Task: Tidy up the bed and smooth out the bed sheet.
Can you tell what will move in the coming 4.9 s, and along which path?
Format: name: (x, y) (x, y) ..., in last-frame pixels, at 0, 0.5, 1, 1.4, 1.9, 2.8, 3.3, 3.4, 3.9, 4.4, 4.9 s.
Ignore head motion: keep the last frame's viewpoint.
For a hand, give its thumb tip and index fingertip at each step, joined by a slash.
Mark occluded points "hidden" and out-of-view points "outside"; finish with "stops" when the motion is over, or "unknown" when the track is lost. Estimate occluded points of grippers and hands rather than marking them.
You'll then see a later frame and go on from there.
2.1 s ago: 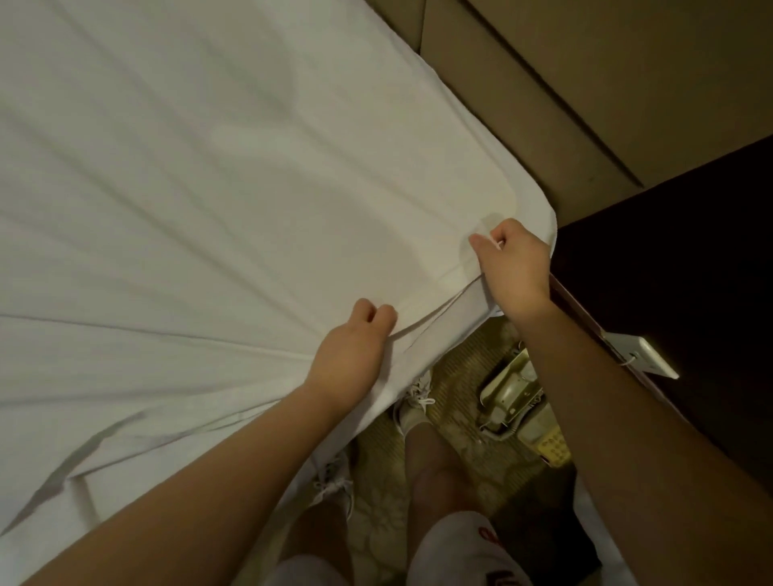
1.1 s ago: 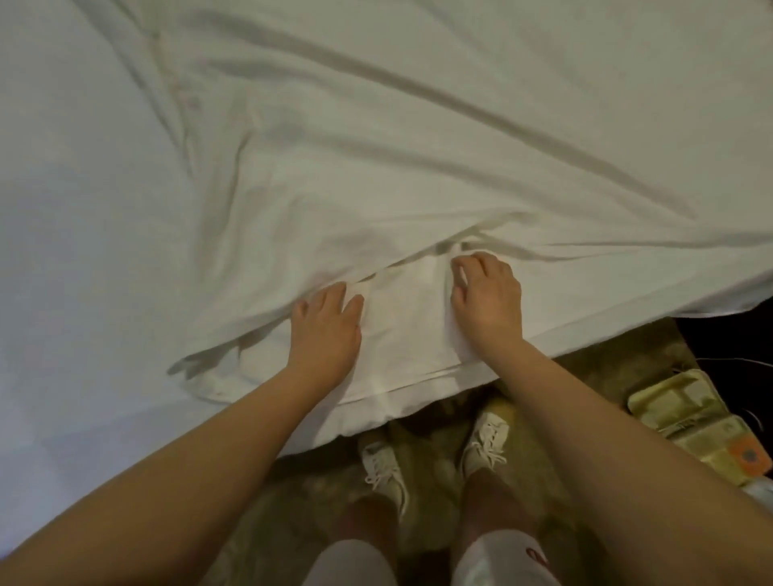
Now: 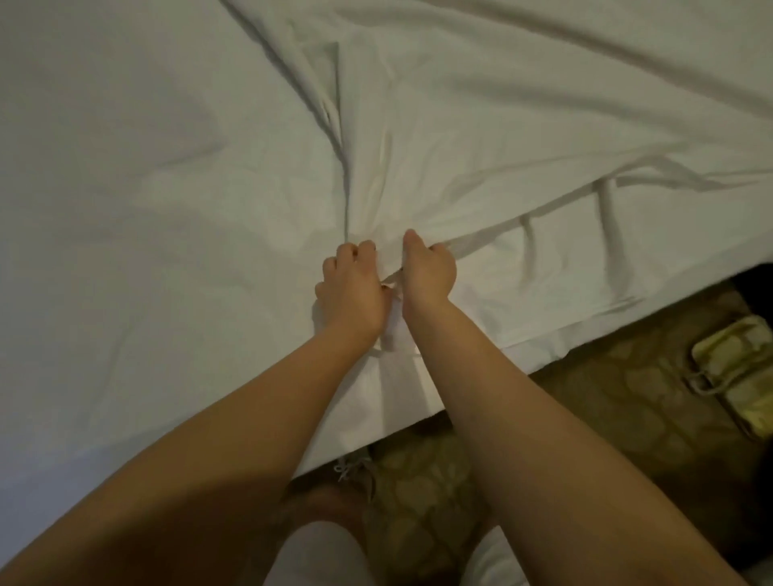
white flat bed sheet: (543, 133) (540, 171) (545, 183) (496, 216) (477, 254) (477, 254) (490, 248) (488, 232) (605, 129) (688, 79) (734, 27)
left hand: (380, 275)/(366, 246) (410, 293)/(385, 255) (382, 358)/(374, 358) (361, 404)/(352, 390) (351, 391)/(346, 397) (355, 414)/(368, 377) (372, 400)/(366, 405) (369, 407)/(364, 410) (568, 319)/(545, 286) (714, 250)/(700, 203) outside/(764, 203)
right hand: (407, 230)/(397, 250) (409, 264)/(405, 310) (423, 332)/(434, 369) (385, 414)/(385, 399) (449, 358)/(455, 359) (489, 346)/(501, 335) (515, 329)/(508, 334) (509, 343)/(507, 349) (666, 228)/(668, 233) outside outside

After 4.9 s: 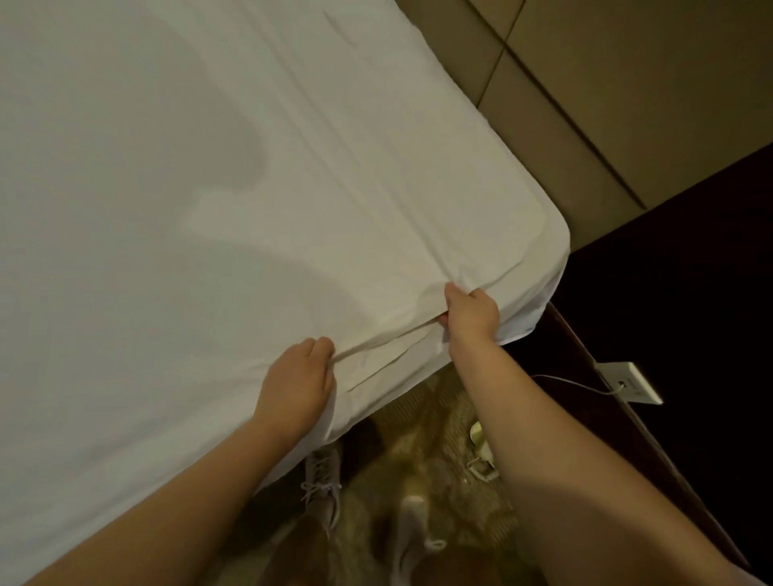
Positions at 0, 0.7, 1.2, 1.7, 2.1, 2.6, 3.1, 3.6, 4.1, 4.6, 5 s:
white flat bed sheet: (205, 205) (209, 221) (176, 252) (163, 304) (120, 318) (61, 439) outside hidden hidden hidden hidden
left hand: (326, 361)/(324, 369) (359, 359)/(329, 321) (233, 430)/(238, 413) (260, 403)/(286, 386) (202, 464)/(205, 461) outside outside unknown
right hand: (449, 282)/(446, 294) (412, 281)/(418, 292) (416, 289)/(420, 292) (402, 312)/(406, 319) (411, 335)/(420, 339) (475, 456)/(485, 439) outside outside unknown

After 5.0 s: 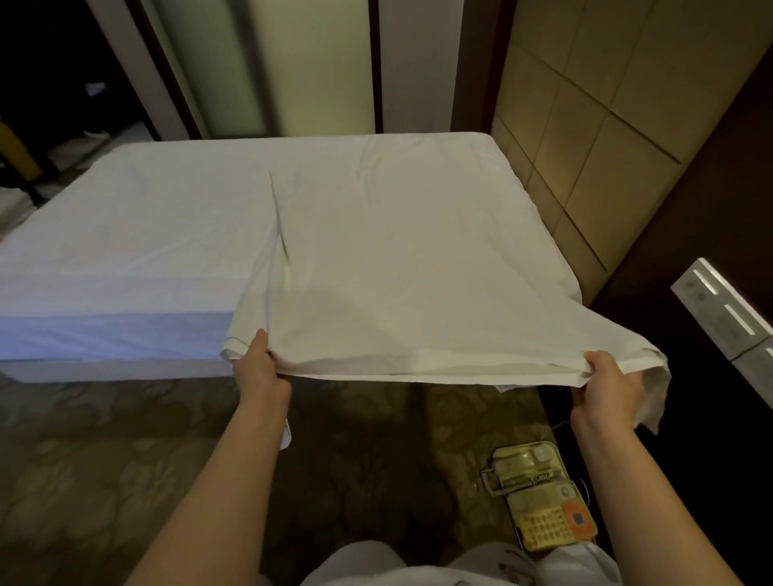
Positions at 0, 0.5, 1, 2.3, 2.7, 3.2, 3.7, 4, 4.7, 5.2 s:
white flat bed sheet: (405, 278) (406, 381) (397, 347) (401, 149) (399, 171) (402, 198) (411, 194) (415, 180) (414, 188) (392, 203)
left hand: (268, 328)/(257, 332) (267, 439)/(251, 424) (270, 380)/(253, 366) (330, 97)/(323, 108) (349, 124)/(334, 131) (377, 191)/(368, 185) (415, 185)/(412, 181) (412, 185)/(410, 181) (415, 189)/(411, 182) (404, 192)/(401, 184)
right hand: (583, 352)/(606, 338) (592, 449)/(616, 432) (560, 394)/(580, 376) (467, 97)/(485, 93) (439, 122)/(456, 116) (421, 183)/(428, 177) (459, 190)/(458, 176) (461, 149)/(458, 150) (471, 158)/(482, 156) (410, 184)/(412, 186)

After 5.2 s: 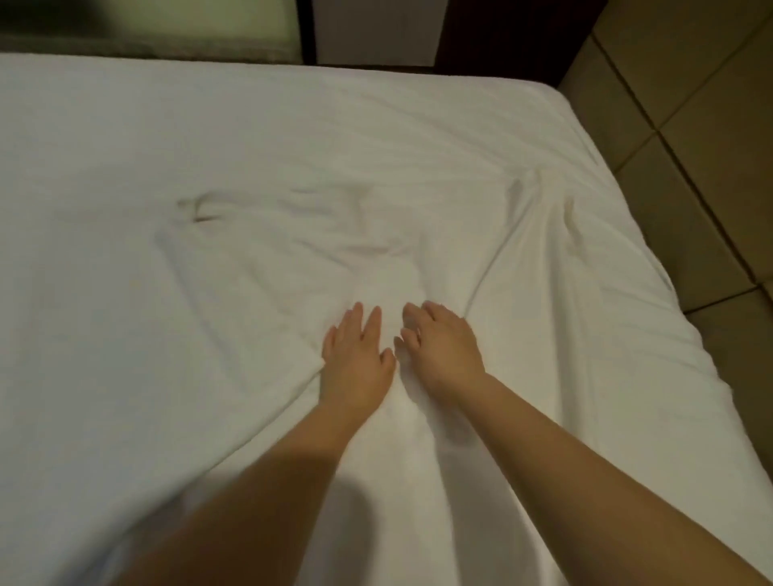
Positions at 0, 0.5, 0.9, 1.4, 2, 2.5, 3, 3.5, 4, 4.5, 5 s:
white flat bed sheet: (350, 387) (365, 407) (357, 411) (352, 402) (329, 344) (330, 347) (339, 395) (348, 393) (336, 379) (348, 394) (314, 399)
left hand: (386, 343)/(374, 302) (31, 560)/(46, 491) outside outside outside outside outside outside outside outside outside
right hand: (405, 325)/(408, 313) (208, 405)/(286, 417) (49, 393)/(116, 361) outside outside outside outside outside outside outside outside

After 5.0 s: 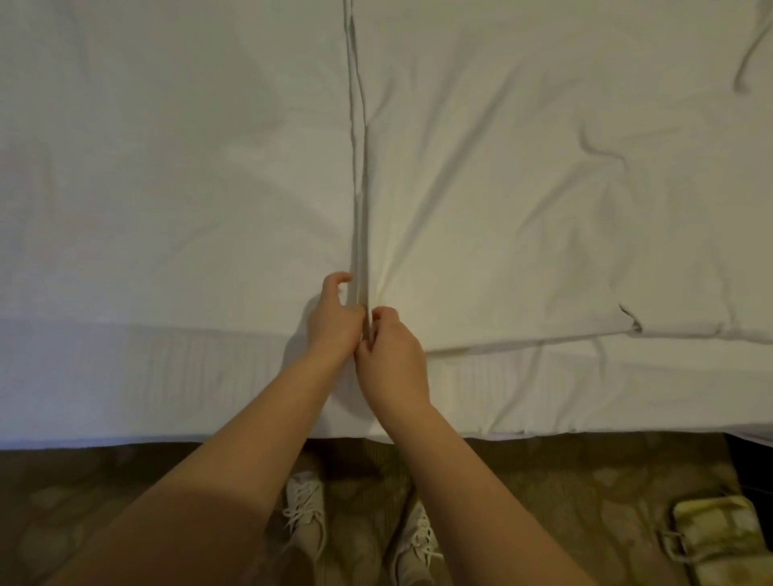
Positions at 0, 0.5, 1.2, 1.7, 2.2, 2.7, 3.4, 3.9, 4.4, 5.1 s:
white flat bed sheet: (568, 169) (560, 182) (553, 197) (552, 192) (533, 175) (533, 175) (581, 189) (557, 202) (551, 203) (532, 175)
left hand: (358, 300)/(358, 281) (366, 319)/(365, 329) (350, 353)/(353, 352) (342, 374)/(343, 377) (625, 364)/(613, 311) outside outside outside outside outside
right hand: (365, 326)/(363, 319) (446, 329)/(484, 332) (436, 349)/(468, 332) (439, 368)/(464, 340) (745, 373)/(727, 350) outside outside outside outside outside

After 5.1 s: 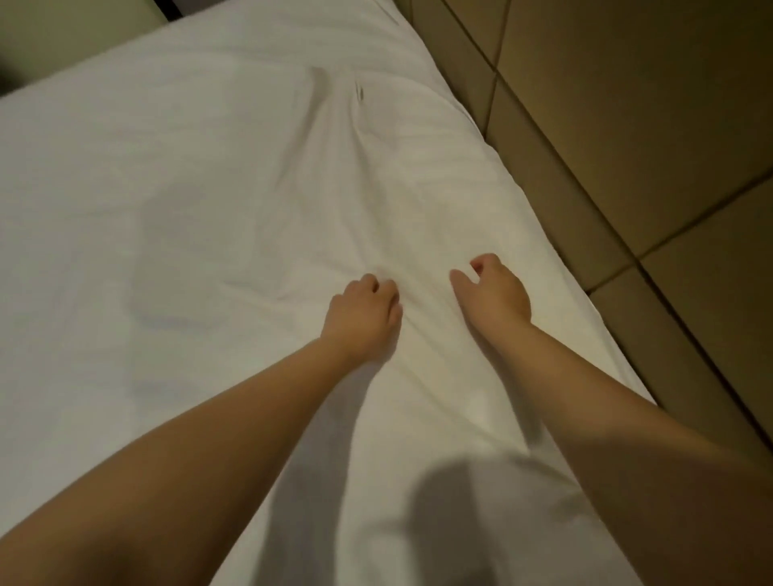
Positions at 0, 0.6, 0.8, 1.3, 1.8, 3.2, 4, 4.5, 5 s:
white flat bed sheet: (230, 314) (247, 304) (261, 307) (298, 314) (324, 306) (206, 354) (186, 395) (134, 418) (157, 380)
left hand: (397, 299)/(388, 299) (316, 176)/(300, 157) (301, 149)/(287, 132) (285, 137)/(284, 130) (278, 168)/(265, 153) outside outside outside outside
right hand: (458, 264)/(477, 258) (367, 139)/(374, 145) (335, 105)/(347, 105) (326, 86)/(335, 88) (371, 173)/(376, 172) outside outside outside outside

